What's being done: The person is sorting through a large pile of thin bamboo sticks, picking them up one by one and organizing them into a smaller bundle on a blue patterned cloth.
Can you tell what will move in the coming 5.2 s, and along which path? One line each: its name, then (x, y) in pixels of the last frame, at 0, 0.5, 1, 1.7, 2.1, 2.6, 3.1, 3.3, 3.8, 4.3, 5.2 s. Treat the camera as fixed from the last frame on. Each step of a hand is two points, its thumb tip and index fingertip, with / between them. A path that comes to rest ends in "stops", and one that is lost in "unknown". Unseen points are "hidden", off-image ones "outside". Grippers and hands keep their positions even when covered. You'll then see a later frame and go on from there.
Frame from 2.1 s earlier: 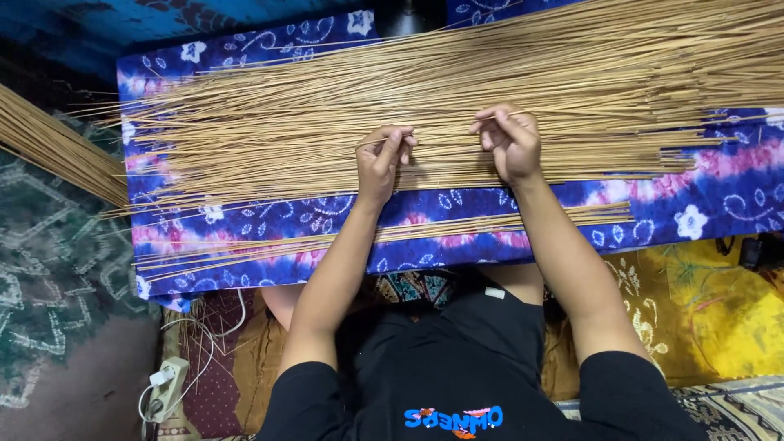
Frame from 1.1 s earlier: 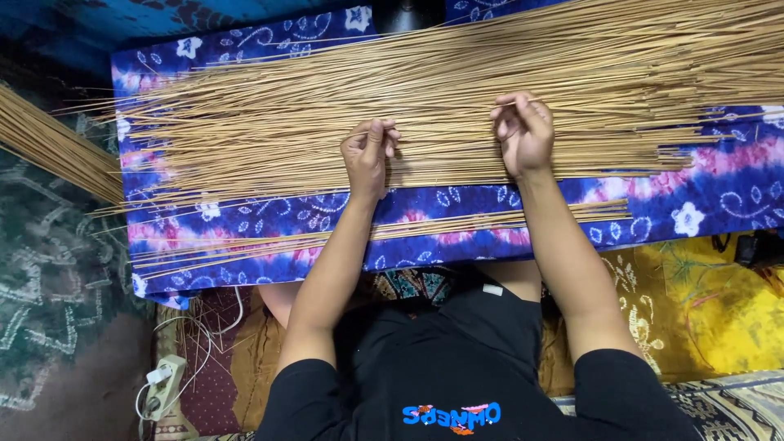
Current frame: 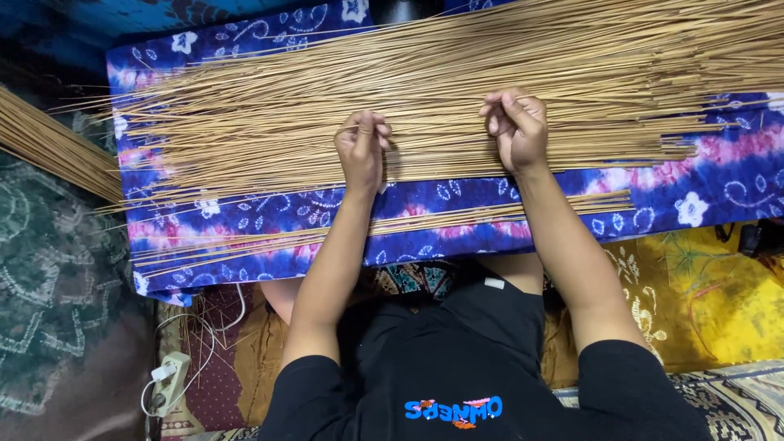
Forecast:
thin bamboo stick: (408, 114) (418, 119) (415, 116) (411, 130) (413, 131) (414, 131) (410, 134) stops
left hand: (365, 112)/(380, 117) (397, 121)/(407, 124) (385, 117)/(395, 121) (404, 124)/(403, 134) (405, 126)/(397, 137) (409, 128)/(404, 136) (407, 128)/(394, 141) (405, 128)/(393, 141) (410, 131)/(391, 145) (408, 130)/(394, 142) (408, 130)/(404, 143)
right hand: (509, 92)/(491, 96) (486, 105)/(468, 107) (509, 93)/(492, 95) (502, 95)/(487, 99) (503, 93)/(487, 98) (506, 92)/(490, 96) (505, 94)/(489, 98) (515, 88)/(499, 93) (506, 92)/(490, 96) (504, 95)/(489, 99) (491, 102)/(474, 104)

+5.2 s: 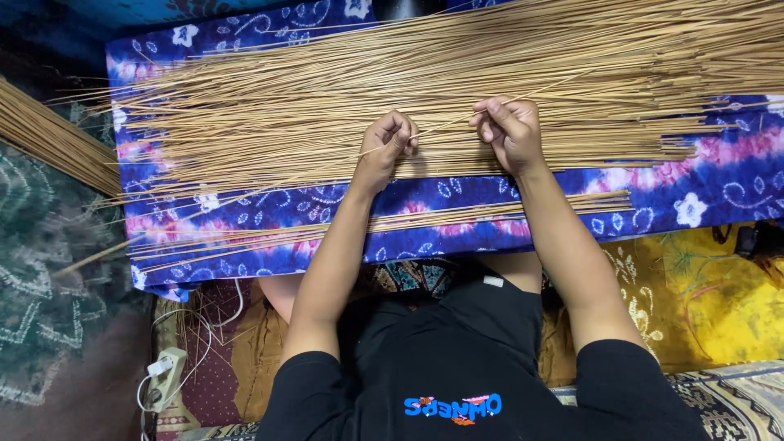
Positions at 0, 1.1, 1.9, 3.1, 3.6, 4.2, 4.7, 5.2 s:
thin bamboo stick: (413, 137) (412, 139) (415, 140) (411, 151) (407, 121) (401, 117) (394, 110) (369, 134)
left hand: (411, 128)/(406, 141) (418, 134)/(404, 142) (415, 129)/(409, 143) (426, 144)/(420, 147) (390, 117)/(393, 103) (377, 109)/(387, 117) (365, 107)/(372, 112) (338, 125)/(345, 136)
right hand: (493, 101)/(477, 103) (484, 108)/(468, 110) (486, 107)/(471, 113) (466, 125)/(452, 129) (511, 92)/(500, 92) (514, 93)/(500, 94) (529, 78)/(512, 81) (521, 120)/(533, 92)

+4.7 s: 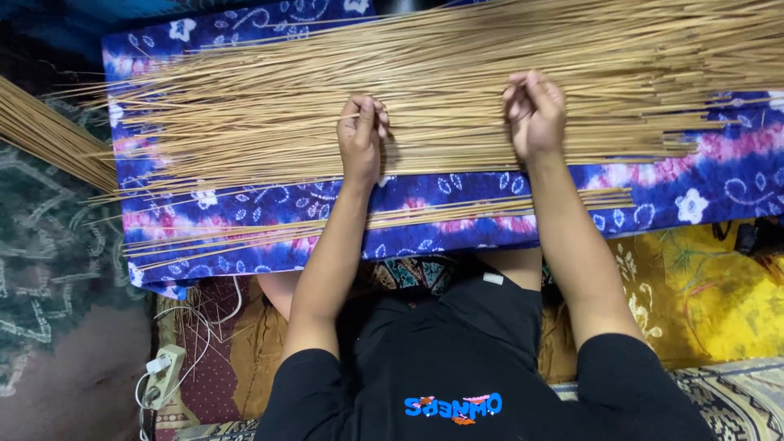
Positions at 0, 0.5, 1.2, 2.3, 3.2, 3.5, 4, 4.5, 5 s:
thin bamboo stick: (398, 105) (373, 129) (388, 198) hidden hidden hidden hidden hidden hidden
thin bamboo stick: hidden hidden hidden hidden hidden hidden (425, 140) (420, 165) (412, 181)
small bundle of bamboo sticks: (396, 217) (396, 217) (393, 201) (404, 207) (393, 207) stops
left hand: (369, 102)/(376, 108) (342, 120)/(349, 131) (384, 226)/(380, 212) (384, 209)/(384, 206) (404, 172)/(408, 163) (405, 158)/(408, 156) (397, 144)/(398, 135) (425, 174)/(422, 149) (351, 184)/(366, 182)
right hand: (534, 75)/(517, 77) (526, 117)/(538, 89) (526, 185)/(525, 184) (531, 195)/(530, 190) (483, 164)/(484, 155) (479, 158)/(482, 156) (530, 119)/(524, 119) (494, 155)/(476, 156) (493, 160)/(472, 171)

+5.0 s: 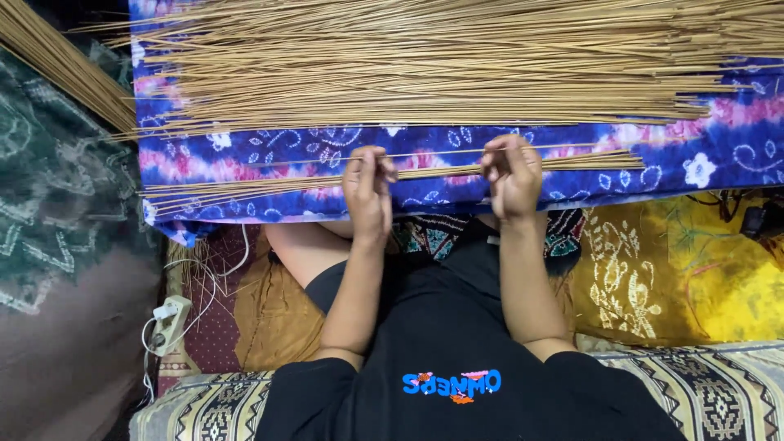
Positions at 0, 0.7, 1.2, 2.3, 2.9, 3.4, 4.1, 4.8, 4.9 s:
thin bamboo stick: (429, 153) (430, 62) (425, 59) (429, 66) stops
left hand: (366, 153)/(381, 152) (382, 64)/(400, 61) (386, 66)/(400, 57) (382, 70)/(390, 67) (390, 73)/(397, 69) (383, 71)/(392, 66) (391, 77)/(401, 71) (374, 74)/(383, 68) (378, 75)/(387, 70)
right hand: (516, 135)/(493, 145) (542, 40)/(520, 47) (524, 50)/(509, 45) (525, 54)/(510, 57) (517, 55)/(505, 51) (522, 55)/(503, 54) (505, 63)/(490, 58) (530, 48)/(513, 54) (513, 58)/(495, 58)

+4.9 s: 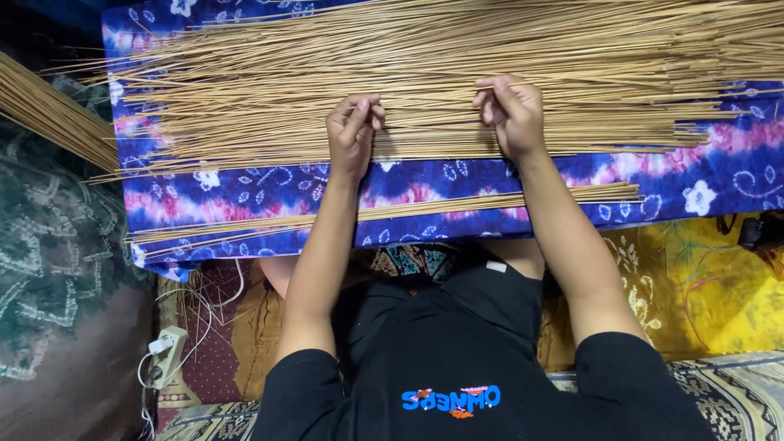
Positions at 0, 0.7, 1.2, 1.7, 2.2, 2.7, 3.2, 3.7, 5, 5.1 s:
left hand: (366, 103)/(375, 98) (363, 108)/(372, 97) (362, 108)/(367, 107) (358, 109)/(366, 106) (351, 108)/(355, 110) (358, 110)/(363, 113) (357, 113)/(364, 115) (346, 110)/(346, 117) (364, 113)/(373, 115) (356, 112)/(364, 113)
right hand: (497, 82)/(480, 83) (518, 84)/(497, 85) (513, 86)/(489, 88) (518, 86)/(495, 85) (512, 87)/(489, 89) (507, 88)/(485, 92) (511, 90)/(482, 92) (522, 87)/(501, 88) (501, 96)/(475, 95) (510, 94)/(484, 92)

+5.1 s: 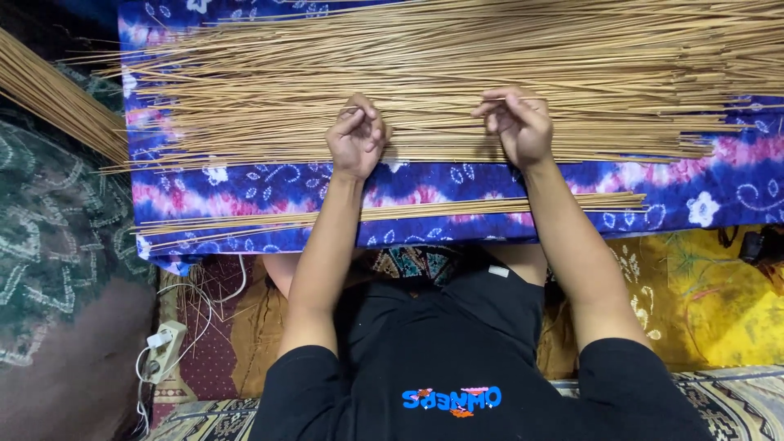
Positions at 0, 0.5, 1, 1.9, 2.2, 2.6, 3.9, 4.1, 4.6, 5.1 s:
left hand: (360, 112)/(368, 113) (365, 111)/(375, 112) (350, 112)/(362, 107) (360, 116)/(376, 112) (358, 117)/(376, 110) (370, 116)/(389, 110) (374, 125)/(389, 114) (370, 119)/(386, 112) (362, 107)/(379, 101) (362, 104)/(384, 108)
right hand: (513, 95)/(488, 93) (501, 99)/(480, 97) (534, 81)/(511, 81) (531, 83)/(503, 85) (521, 87)/(498, 88) (519, 84)/(494, 89) (514, 99)/(493, 103) (536, 93)/(514, 93) (511, 91)/(485, 98) (518, 89)/(499, 105)

